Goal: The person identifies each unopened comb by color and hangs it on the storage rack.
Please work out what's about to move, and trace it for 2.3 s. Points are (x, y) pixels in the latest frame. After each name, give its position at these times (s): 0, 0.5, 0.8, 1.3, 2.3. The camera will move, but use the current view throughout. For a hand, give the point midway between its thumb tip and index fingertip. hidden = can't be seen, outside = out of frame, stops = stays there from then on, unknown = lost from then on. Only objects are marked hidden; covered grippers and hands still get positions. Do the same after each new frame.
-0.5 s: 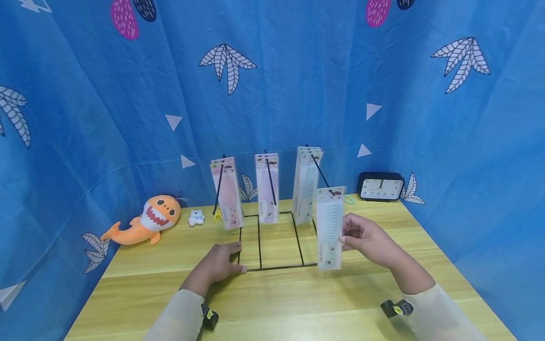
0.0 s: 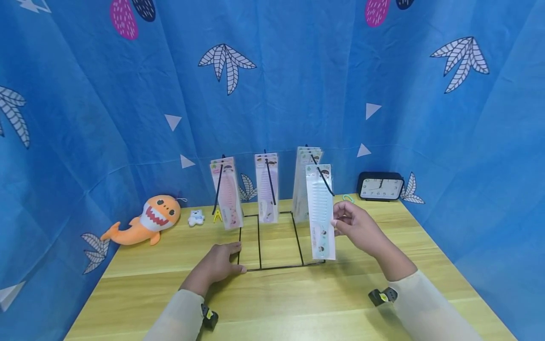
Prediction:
packaged pale green comb: (320, 212) (314, 202) (313, 199) (313, 194) (309, 191)
right hand: (333, 217) (326, 205) stops

